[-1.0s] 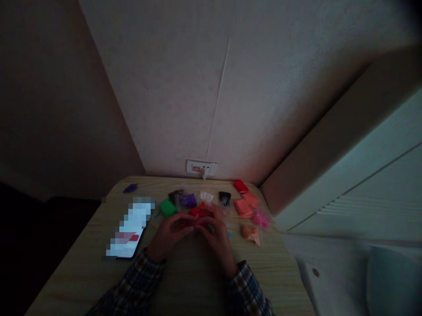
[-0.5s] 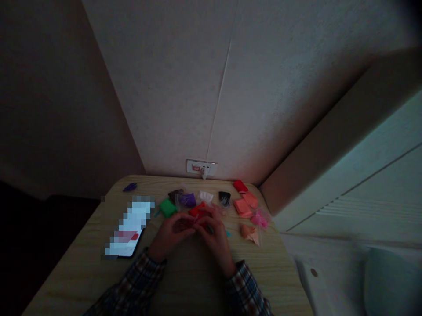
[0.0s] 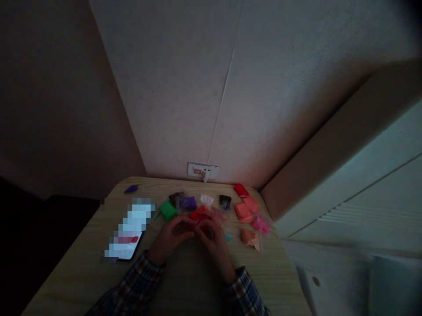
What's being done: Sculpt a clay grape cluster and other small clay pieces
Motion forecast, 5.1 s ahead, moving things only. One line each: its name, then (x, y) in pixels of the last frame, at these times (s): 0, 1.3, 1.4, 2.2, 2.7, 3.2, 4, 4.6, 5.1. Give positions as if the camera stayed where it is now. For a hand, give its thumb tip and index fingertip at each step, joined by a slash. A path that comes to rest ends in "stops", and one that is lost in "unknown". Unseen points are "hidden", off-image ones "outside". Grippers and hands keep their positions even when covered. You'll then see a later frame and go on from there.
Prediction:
left hand: (195, 234)/(194, 225) (189, 229)/(193, 230) (189, 229)/(194, 230) (190, 231)/(195, 232) (191, 232)/(194, 235) (191, 230)/(195, 230) (190, 231)/(193, 232) (191, 230)/(190, 229) (189, 228)/(191, 226)
right hand: (195, 227)/(195, 230) (196, 230)/(192, 228) (198, 231)/(192, 226) (198, 233)/(191, 237) (197, 236)/(192, 242) (195, 233)/(192, 236) (198, 234)/(193, 242) (197, 235)/(190, 240) (194, 233)/(188, 239)

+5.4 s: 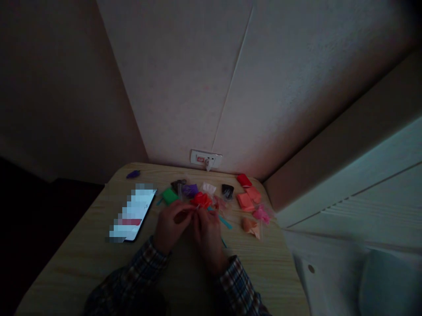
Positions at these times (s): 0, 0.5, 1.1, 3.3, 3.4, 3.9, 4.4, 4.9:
clear bag of red clay: (200, 201) (197, 201) (199, 205) (182, 208) (182, 207) (185, 209) stops
thin teal sculpting tool: (223, 241) (223, 241) (223, 241) (216, 230) (216, 229) (210, 227) (210, 207) (201, 210)
left hand: (190, 213)/(195, 210) (190, 212)/(196, 213) (188, 207)/(191, 208) (187, 212)/(186, 202) (187, 211)/(185, 202) (186, 213)/(188, 204) (188, 214)/(189, 207) (188, 215)/(189, 211)
right hand: (196, 215)/(190, 221) (198, 214)/(193, 223) (192, 223)/(185, 227) (224, 217)/(222, 218) (223, 217)/(221, 217) (214, 224)/(213, 227) (214, 209)/(210, 213) (207, 211)/(203, 211)

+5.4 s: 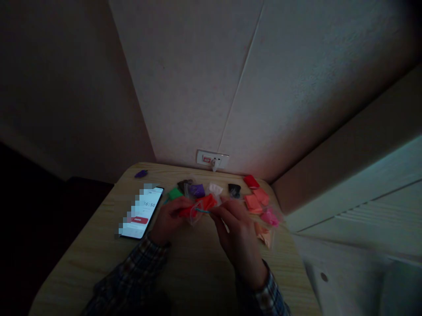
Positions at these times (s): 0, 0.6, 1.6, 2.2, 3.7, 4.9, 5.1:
clear bag of red clay: (190, 213) (190, 214) (190, 217) (192, 215) (193, 223) (191, 221) (191, 217)
thin teal sculpting tool: (207, 212) (208, 218) (207, 219) (210, 214) (211, 227) (208, 237) (213, 223)
small red clay piece: hidden hidden hidden hidden hidden (201, 243) (207, 225)
left hand: (196, 216)/(196, 211) (195, 216)/(196, 213) (198, 221)/(196, 221) (200, 218)/(200, 216) (197, 224)/(196, 228) (198, 224)/(198, 225) (197, 219)/(197, 220)
right hand: (213, 213)/(207, 213) (207, 217)/(200, 217) (209, 217)/(204, 220) (216, 212)/(211, 217) (213, 220)/(213, 236) (209, 227)/(210, 244) (214, 217)/(214, 231)

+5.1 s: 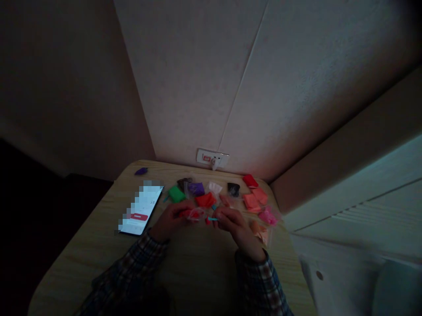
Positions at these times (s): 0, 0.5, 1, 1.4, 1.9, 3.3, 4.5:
clear bag of red clay: (192, 213) (183, 206) (183, 208) (189, 214) (202, 224) (194, 215) (196, 210)
thin teal sculpting tool: (214, 219) (210, 213) (208, 211) (222, 202) (225, 200) (220, 207) (212, 209)
small red clay piece: (207, 221) (202, 214) (196, 214) (202, 220) hidden hidden (201, 222)
left hand: (198, 215)/(197, 217) (199, 213)/(191, 210) (201, 215)/(195, 213) (205, 221)/(203, 221) (202, 223)/(211, 218) (205, 219)/(204, 218) (201, 215)/(202, 206)
right hand: (215, 213)/(214, 227) (214, 209)/(212, 221) (212, 208)/(209, 215) (228, 200)/(222, 202) (230, 198)/(227, 209) (225, 202)/(221, 206) (216, 209)/(213, 211)

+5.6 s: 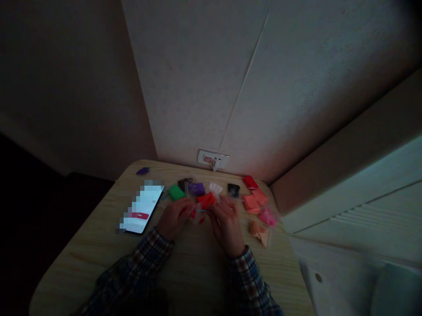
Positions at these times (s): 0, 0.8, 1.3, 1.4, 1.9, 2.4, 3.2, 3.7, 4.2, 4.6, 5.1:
clear bag of red clay: (191, 212) (188, 216) (188, 214) (188, 214) (188, 213) (189, 216) (187, 223) (183, 219) (177, 204) (185, 203) (190, 207)
thin teal sculpting tool: (206, 212) (196, 220) (206, 218) (209, 216) (204, 216) (201, 221) (196, 233) (205, 227) (213, 218) (212, 215) (213, 212)
small red clay piece: hidden hidden hidden hidden hidden hidden hidden (201, 232) (205, 215) (206, 215) (204, 212)
left hand: (193, 205)/(193, 216) (185, 199)/(186, 220) unknown
right hand: (209, 211)/(204, 214) (196, 217)/(192, 227) (204, 216)/(201, 227) (210, 213)/(206, 223) (207, 214)/(202, 220) (204, 218)/(200, 224) (196, 228)/(197, 243) (204, 222)/(201, 236) (216, 216)/(214, 216) (216, 217)/(213, 218) (217, 213)/(215, 210)

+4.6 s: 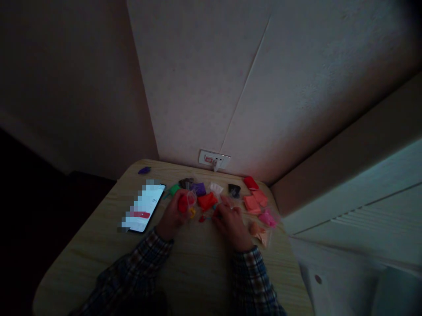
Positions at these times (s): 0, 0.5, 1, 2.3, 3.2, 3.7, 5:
small red clay piece: (207, 215) (204, 213) (203, 213) (202, 210) (202, 211) (200, 209) (197, 211)
left hand: (194, 208)/(190, 198) (202, 216)/(196, 202) (203, 213)/(196, 207) (201, 209)/(197, 207) stops
right hand: (216, 218)/(214, 218) (217, 213)/(215, 211) (214, 214)/(214, 215) (217, 209)/(216, 212) (215, 209)/(214, 217) (212, 211)/(212, 215) (217, 217)/(215, 217)

